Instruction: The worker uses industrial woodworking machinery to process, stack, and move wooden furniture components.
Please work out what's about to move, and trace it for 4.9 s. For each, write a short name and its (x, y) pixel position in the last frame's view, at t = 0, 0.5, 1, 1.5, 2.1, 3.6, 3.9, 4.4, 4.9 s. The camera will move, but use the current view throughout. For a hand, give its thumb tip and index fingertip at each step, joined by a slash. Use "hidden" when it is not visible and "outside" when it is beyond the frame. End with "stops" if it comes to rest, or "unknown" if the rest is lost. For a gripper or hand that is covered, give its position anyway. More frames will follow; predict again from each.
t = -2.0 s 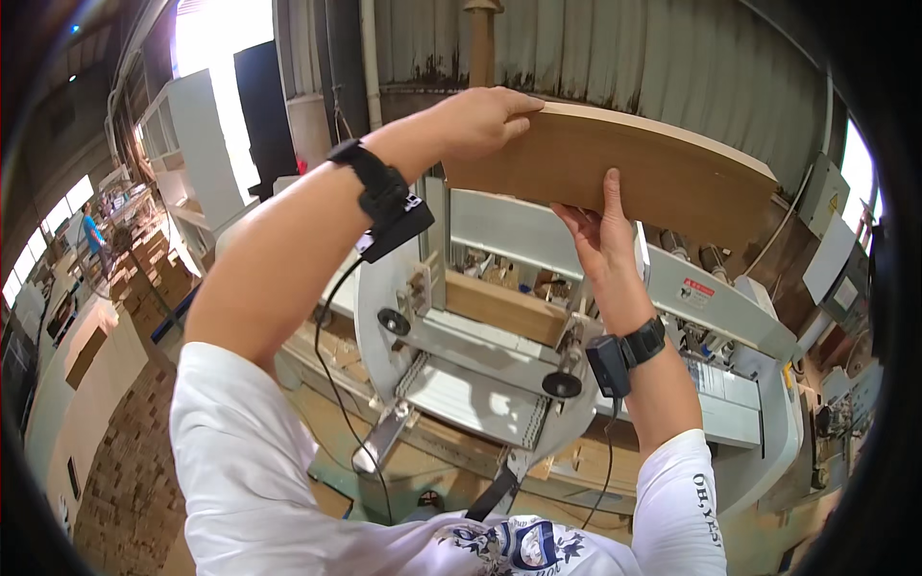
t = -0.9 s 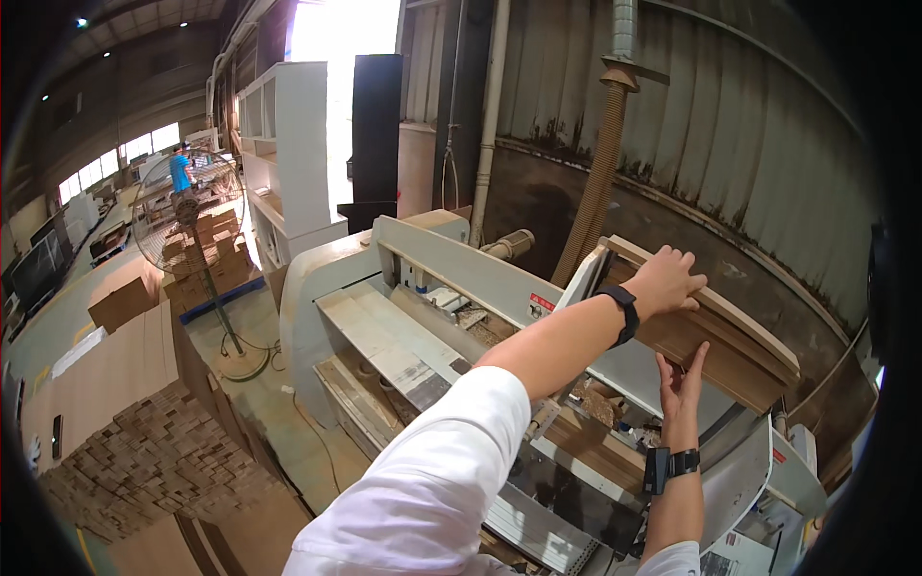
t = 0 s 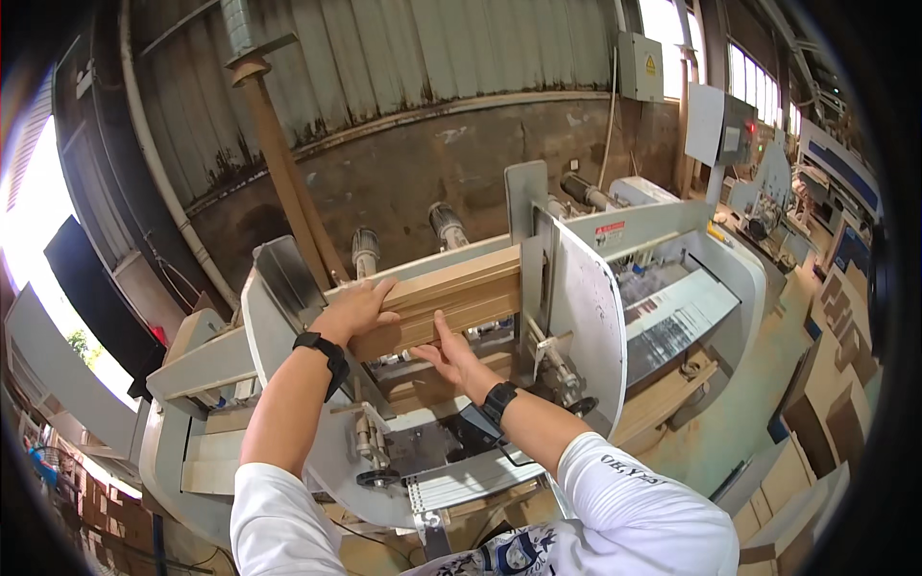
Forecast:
stack of wooden slats: (432, 302) (442, 346) stops
stack of drilled white-edged slats: (468, 482) (468, 482) (468, 482) (468, 482) (478, 484) (514, 527) (515, 525) (508, 535) (550, 559)
left hand: (395, 322)/(393, 279) (402, 456)/(383, 382) (457, 555)/(451, 547) (434, 492)/(408, 481) (452, 504)/(426, 491) (429, 553)/(424, 545) (453, 550)/(425, 541) (516, 547)/(511, 510) (564, 555)/(592, 541)
right hand: (439, 312)/(425, 322) (447, 404)/(440, 412) (649, 331)/(656, 297) (620, 338)/(636, 303) (623, 338)/(642, 304) (575, 500)/(580, 481) (597, 501)/(603, 490) (591, 485)/(591, 480) (572, 525)/(567, 535)

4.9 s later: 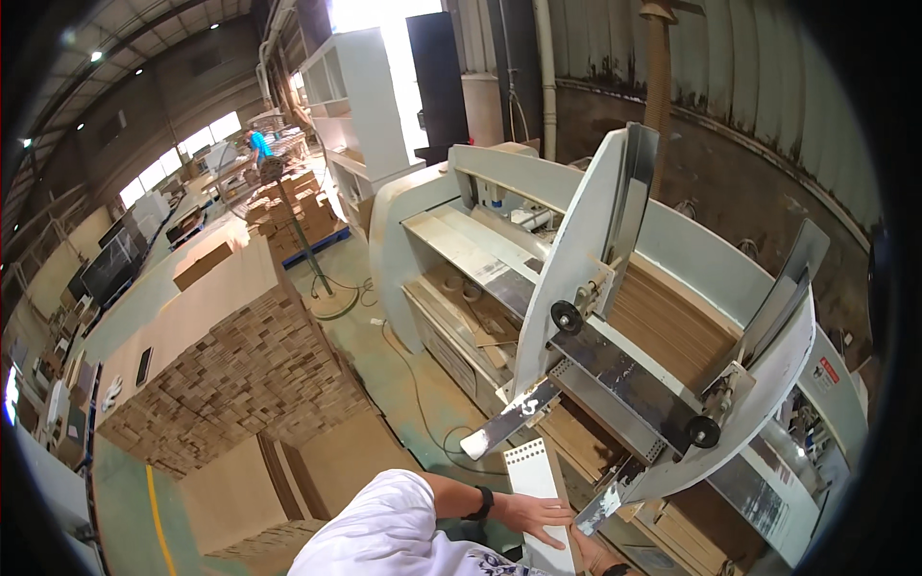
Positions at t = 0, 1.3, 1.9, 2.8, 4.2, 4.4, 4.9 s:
stack of drilled white-edged slats: (545, 507) (550, 488) (314, 410) (306, 492) hidden hidden hidden
left hand: (540, 528)/(564, 543) (350, 544)/(342, 541) (350, 478)/(357, 483) (341, 554)/(346, 546) (335, 511)/(335, 518) (324, 473)/(325, 479) (458, 501)/(455, 499)
right hand: (566, 528)/(551, 531) (561, 503)/(588, 482) (333, 425)/(351, 408) (298, 490)/(309, 492) (480, 470)/(495, 470) (514, 518)/(522, 523) outside

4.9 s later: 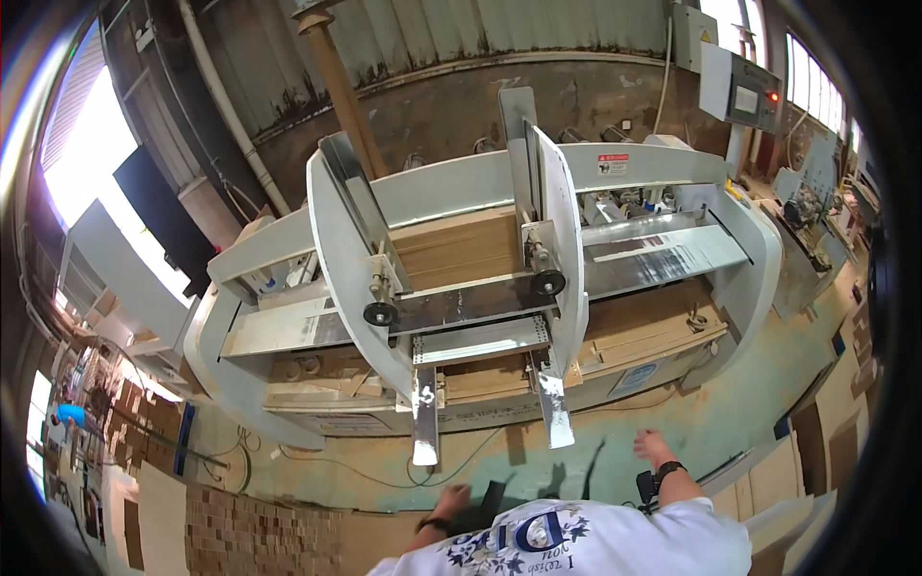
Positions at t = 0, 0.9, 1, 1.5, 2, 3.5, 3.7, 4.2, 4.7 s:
stack of wooden slats: hidden (780, 531) (780, 531) (780, 531) (786, 521) (755, 530) (765, 511) (643, 439) (525, 417)
stack of wooden slats: hidden (780, 518) (780, 518) (780, 518) (783, 512) (728, 531) (736, 514) (628, 442) (518, 437)
left hand: (464, 498)/(461, 499) (503, 414)/(500, 422) (552, 406)/(550, 416) (719, 488)/(707, 498) (737, 536)/(722, 534) (719, 538)/(712, 537) (713, 524)/(715, 515) (611, 458)/(611, 436) (495, 448)/(503, 434)
right hand: (633, 427)/(632, 429) outside outside outside (739, 548)/(726, 551) (706, 559)/(701, 554) (706, 546)/(701, 539) (623, 479)/(609, 467) (517, 458)/(520, 450)

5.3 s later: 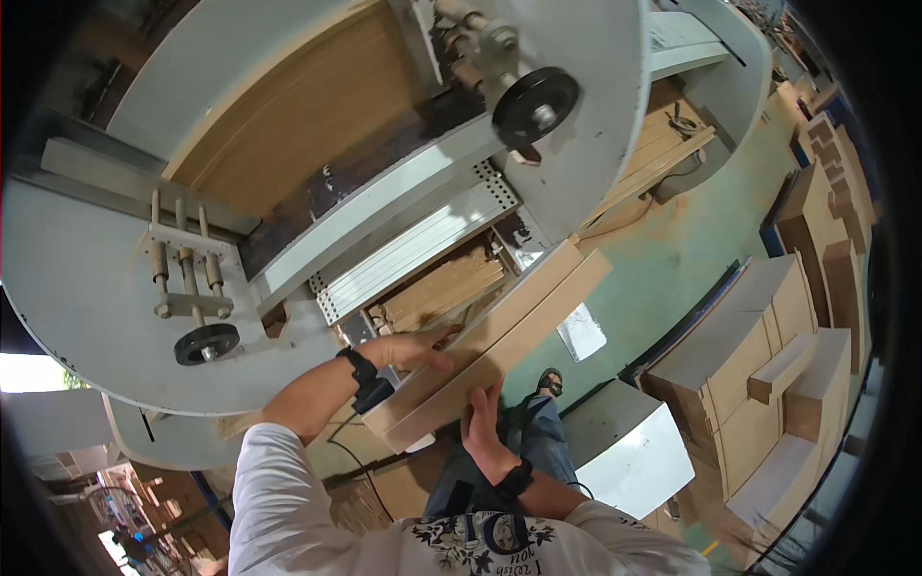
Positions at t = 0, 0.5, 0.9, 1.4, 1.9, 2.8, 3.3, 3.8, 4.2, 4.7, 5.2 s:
stack of wooden slats: (504, 353) (497, 356) (488, 355) (487, 354) (475, 352) (473, 431) hidden hidden hidden hidden hidden
stack of wooden slats: (484, 331) (481, 331) (475, 329) (472, 334) (474, 319) (483, 300) (483, 300) (483, 300) (483, 300) (483, 300) (460, 327)
left hand: (452, 368)/(461, 328) (378, 405)/(369, 381) (376, 431)/(395, 422) (366, 409)/(383, 394) (398, 432)/(407, 429) (511, 385)/(503, 366) (201, 171)/(272, 107) unknown
right hand: (473, 390)/(496, 362) (471, 386)/(491, 361) (608, 257)/(595, 257) (571, 252)/(552, 264) (605, 235)/(596, 236) (524, 383)/(478, 402) unknown

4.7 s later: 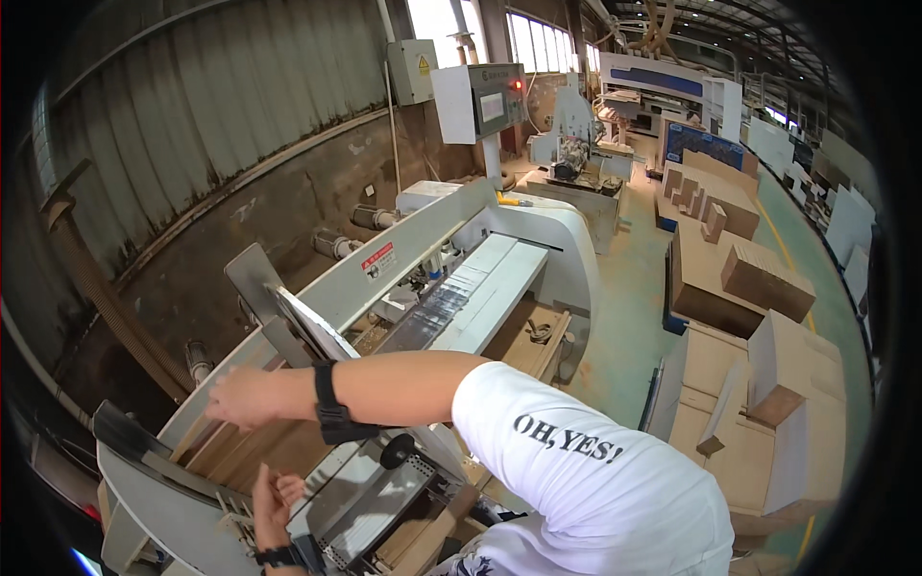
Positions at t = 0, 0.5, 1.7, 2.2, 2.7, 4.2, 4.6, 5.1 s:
stack of wooden slats: (238, 403) (184, 511) (184, 511) (184, 511) (184, 511) hidden hidden hidden
stack of wooden slats: (439, 530) (427, 547) (221, 357) (186, 344) (199, 396) (221, 415) stops
stack of drilled white-edged slats: (373, 511) (373, 511) hidden hidden hidden (375, 520) outside (503, 568)
left hand: (257, 465)/(285, 474) outside/(458, 570) (225, 384)/(235, 370) (172, 363)/(190, 359) (286, 472)/(320, 488) (406, 523)/(379, 498) outside/(457, 550) (509, 575)/(528, 558)
right hand: (244, 431)/(220, 416) (449, 546)/(410, 548) (265, 362)/(189, 353) (205, 324)/(167, 313) (239, 379)/(199, 357) (363, 375)/(343, 371) (444, 527)/(425, 515) (513, 554)/(520, 560)

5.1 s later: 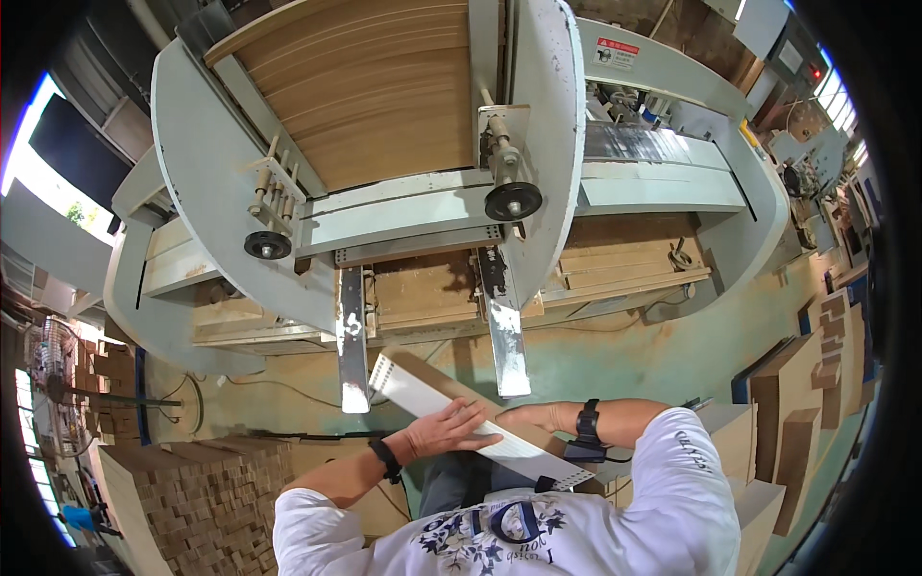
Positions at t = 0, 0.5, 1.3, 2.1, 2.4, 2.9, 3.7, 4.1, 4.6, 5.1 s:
stack of drilled white-edged slats: (478, 425) (502, 355) (508, 364) (502, 364) (493, 362) (352, 476) (338, 555) (329, 559) stops
left hand: (467, 435)/(501, 435) (413, 394)/(403, 388) (411, 354)/(415, 354) (416, 363)/(419, 358) (424, 358)/(423, 356) (364, 504)/(376, 499) (398, 563)/(395, 556) (391, 573)/(385, 562) (356, 573)/(365, 567) (346, 562)/(327, 567)
right hand: (495, 418)/(488, 427) (515, 381)/(499, 343) (596, 338)/(609, 322) (525, 383)/(513, 344) (527, 380)/(501, 347) (382, 490)/(351, 456) (333, 565)/(335, 555) (319, 567)/(323, 559) (338, 568)/(341, 554) (360, 527)/(361, 519)

